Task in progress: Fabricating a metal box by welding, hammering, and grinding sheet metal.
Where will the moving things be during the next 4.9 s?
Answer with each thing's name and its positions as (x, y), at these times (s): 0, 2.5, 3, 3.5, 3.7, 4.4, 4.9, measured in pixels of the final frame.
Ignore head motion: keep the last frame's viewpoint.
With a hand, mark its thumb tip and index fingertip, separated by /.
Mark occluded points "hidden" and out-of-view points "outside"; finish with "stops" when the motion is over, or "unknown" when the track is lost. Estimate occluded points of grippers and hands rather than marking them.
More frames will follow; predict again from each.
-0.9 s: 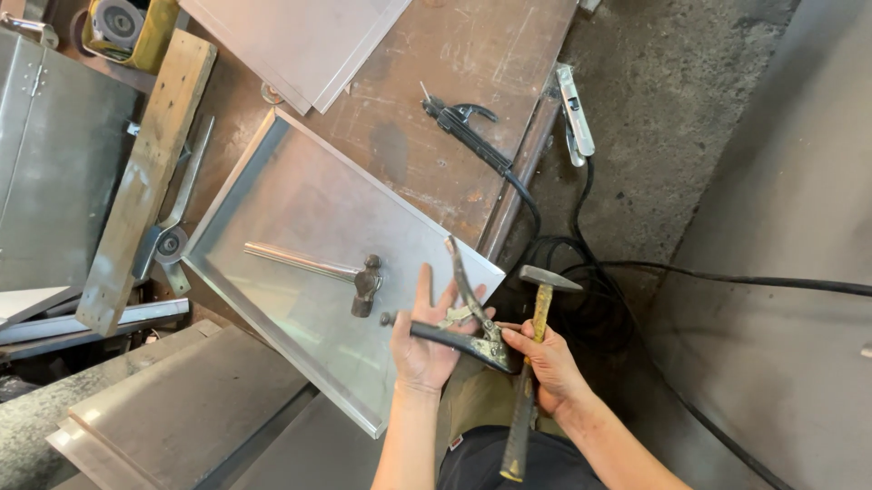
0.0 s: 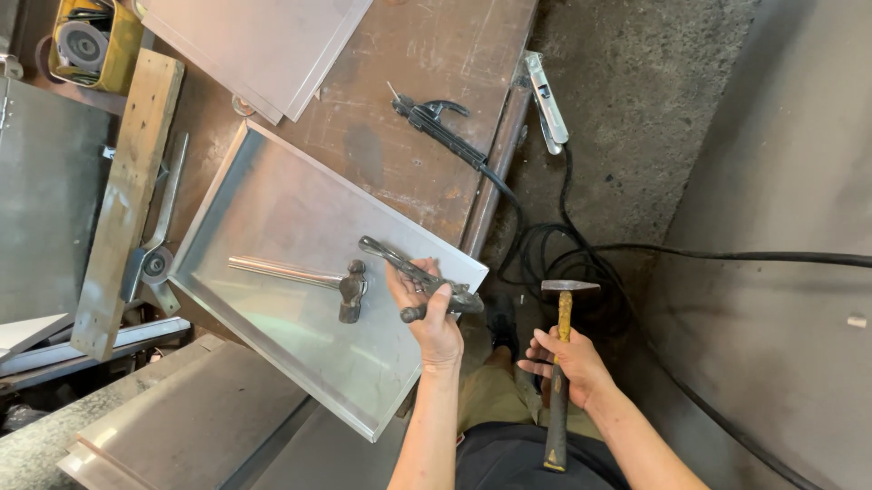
shallow sheet metal tray: (324, 275) (346, 273) (349, 262) (345, 255) (337, 262) (330, 279) (322, 285)
locking pliers: (425, 283) (379, 210) stops
yellow-handled chipping hammer: (563, 351) (455, 117) stops
teal angle grinder: hidden hidden hidden hidden (711, 444) (581, 365) (574, 362)
left hand: (443, 290)/(396, 255) (467, 334)/(459, 326) (455, 365)/(454, 354) (461, 364)/(456, 353) (467, 364)/(455, 350) (457, 351)/(445, 344) (452, 353)/(443, 344)

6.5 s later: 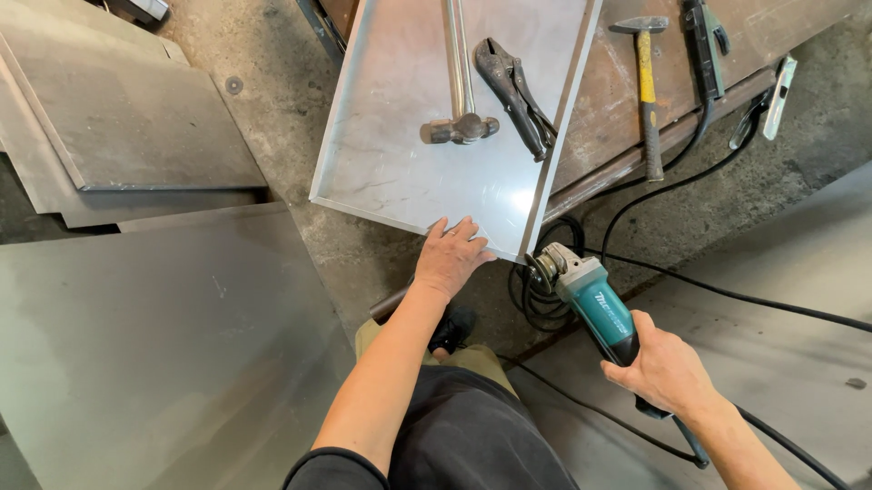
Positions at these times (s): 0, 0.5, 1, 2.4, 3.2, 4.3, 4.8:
shallow sheet metal tray: (450, 102) (447, 102) (450, 98) (488, 103) hidden (487, 145) (503, 121)
teal angle grinder: (602, 313) (604, 308) (618, 323) (680, 437) outside hidden hidden
left hand: (491, 256)/(481, 244) (490, 254)/(481, 241) (491, 254)/(481, 242) (497, 268)/(497, 253) (721, 475)/(728, 469) (470, 301)/(446, 282) (561, 277)/(527, 271)
right hand: (606, 366)/(633, 323) (609, 363)/(634, 317) (623, 380)/(650, 332) outside/(664, 459) outside unknown

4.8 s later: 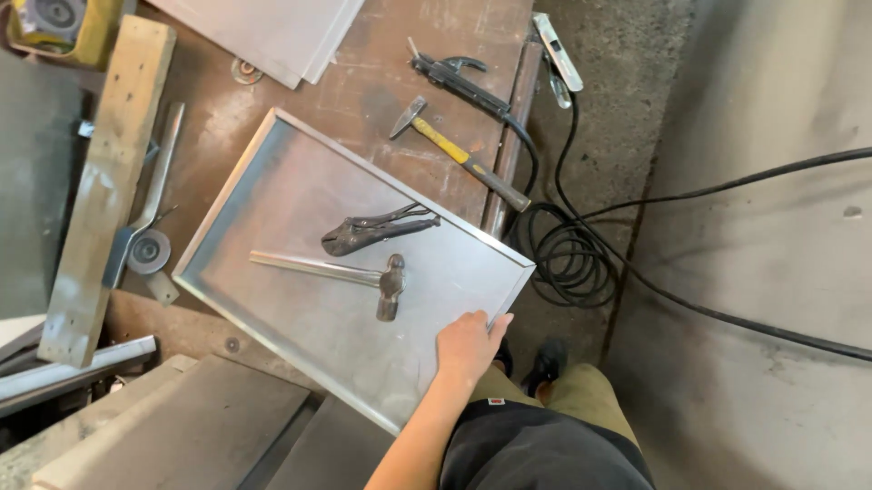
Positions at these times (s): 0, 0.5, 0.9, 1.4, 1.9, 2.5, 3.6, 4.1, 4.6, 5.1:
locking pliers: (377, 230) (382, 246) (421, 256) (532, 275) (537, 275) (516, 279) (479, 275) (469, 269) (468, 262) (468, 259)
black welding electrode holder: (459, 83) (459, 83) (459, 83) (459, 83) (459, 83) (459, 83) (459, 83) (459, 83) (459, 83) (499, 105)
left hand: (505, 318)/(481, 332) (415, 253)/(405, 207) (452, 262)/(432, 234) (565, 266)/(511, 214) (569, 310)/(536, 239) (518, 307)/(496, 239) (484, 252)/(451, 242) (456, 241)/(448, 240) (463, 232)/(423, 228) (461, 226)/(425, 221)

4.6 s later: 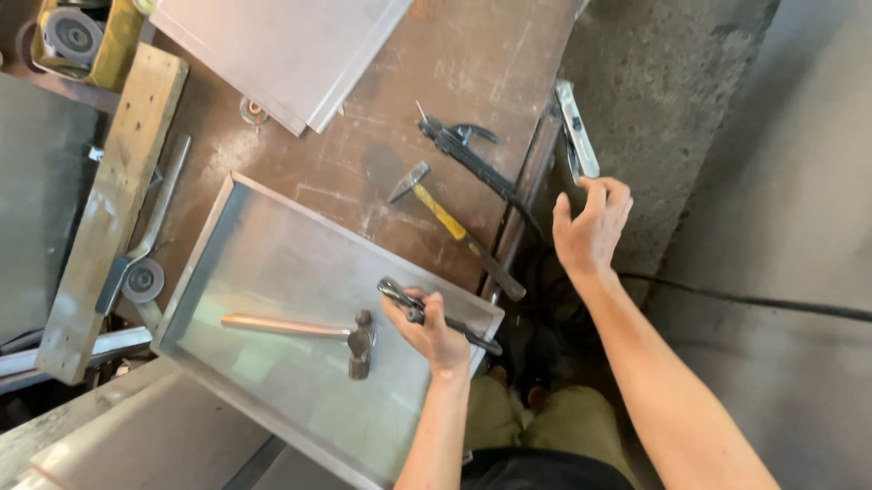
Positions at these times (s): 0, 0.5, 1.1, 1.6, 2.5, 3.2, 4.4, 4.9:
yellow-handled chipping hammer: (452, 227) (452, 227) (452, 227) (452, 227) (452, 227) (452, 227) (446, 215) (557, 319)
black welding electrode holder: (466, 157) (490, 163) (576, 320) (558, 324) (567, 320) (532, 360) (459, 177) (459, 177)
left hand: (430, 298)/(393, 284) (427, 294)/(393, 280) (416, 285)/(410, 286) (417, 285)/(408, 284) (419, 297)/(389, 279) (412, 291)/(408, 291) (423, 296)/(379, 277) (423, 295)/(384, 275)
right hand: (559, 201)/(576, 186) (509, 203)/(516, 182) (564, 360)/(565, 346) (549, 359)/(552, 352) (551, 354)/(557, 352) (532, 389)/(531, 393) (457, 243)/(468, 231) (570, 331)/(558, 310)

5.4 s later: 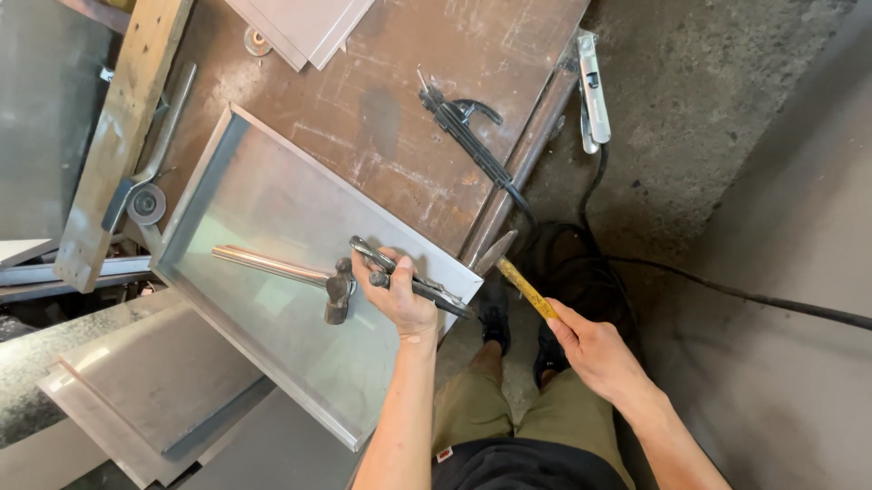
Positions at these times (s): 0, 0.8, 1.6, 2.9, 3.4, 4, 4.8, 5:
yellow-handled chipping hammer: (542, 308) (527, 155) (527, 130) stops
black welding electrode holder: (465, 136) (465, 136) (463, 140) (515, 340) (515, 340) (515, 340) (517, 341) (526, 330)
left hand: (402, 267)/(370, 244) (402, 259)/(377, 243) (398, 255)/(391, 254) (406, 252)/(393, 247) (407, 251)/(393, 245) (407, 251)/(392, 244) stops
right hand: (552, 325)/(551, 301) (533, 187)/(537, 154) (488, 195)/(503, 170) (508, 362)/(511, 364) (507, 363)/(511, 369) (507, 363)/(512, 366) (508, 364)/(513, 365) (516, 351)/(523, 354)

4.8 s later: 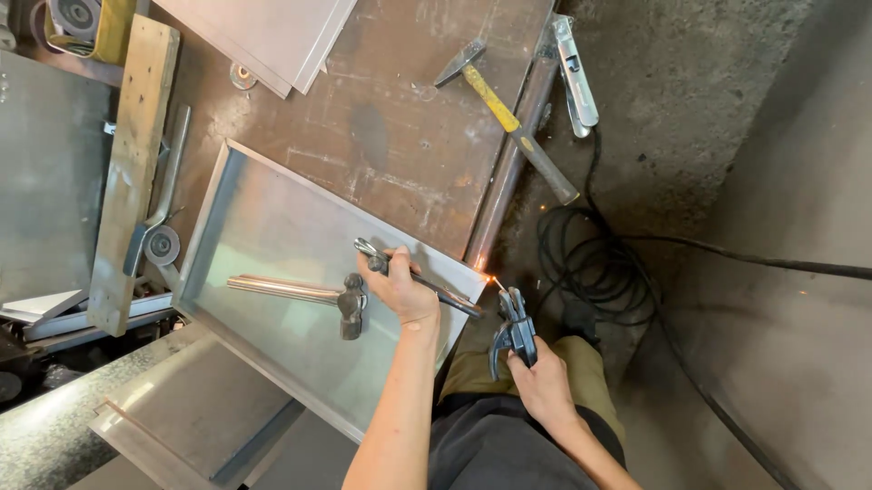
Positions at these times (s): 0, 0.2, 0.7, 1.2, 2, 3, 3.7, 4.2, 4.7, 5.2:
shallow sheet metal tray: (327, 294) (327, 294) (327, 294) (327, 294) (327, 294) (327, 294) (327, 294) (322, 286) (346, 280) (317, 283)
locking pliers: (420, 279) (420, 277) (399, 296) (384, 287) (412, 300) (418, 291) (407, 309) (313, 318) (264, 285) (264, 285)
yellow-handled chipping hammer: (505, 118) (505, 118) (505, 118) (504, 108) (516, 307) (491, 311) (475, 336) (421, 309) (408, 305) (386, 304)
black welding electrode holder: (518, 328) (525, 316) (412, 144) (422, 130) stops
left hand: (398, 250)/(381, 243) (400, 250)/(379, 241) (392, 294)/(342, 263) (327, 281)/(333, 243) (436, 295)/(398, 253) (448, 297)/(401, 246) (432, 298)/(394, 244) (326, 293)/(323, 279) (249, 242)/(235, 229) (175, 198)/(159, 190)
right hand: (512, 352)/(517, 353) (518, 339)/(526, 341) (433, 181)/(435, 140) (493, 145)/(522, 128) (502, 324)/(515, 331) (490, 317)/(476, 336) (455, 356)/(469, 341) (392, 346)/(415, 325) (370, 323)/(398, 317) (341, 338)/(359, 330)

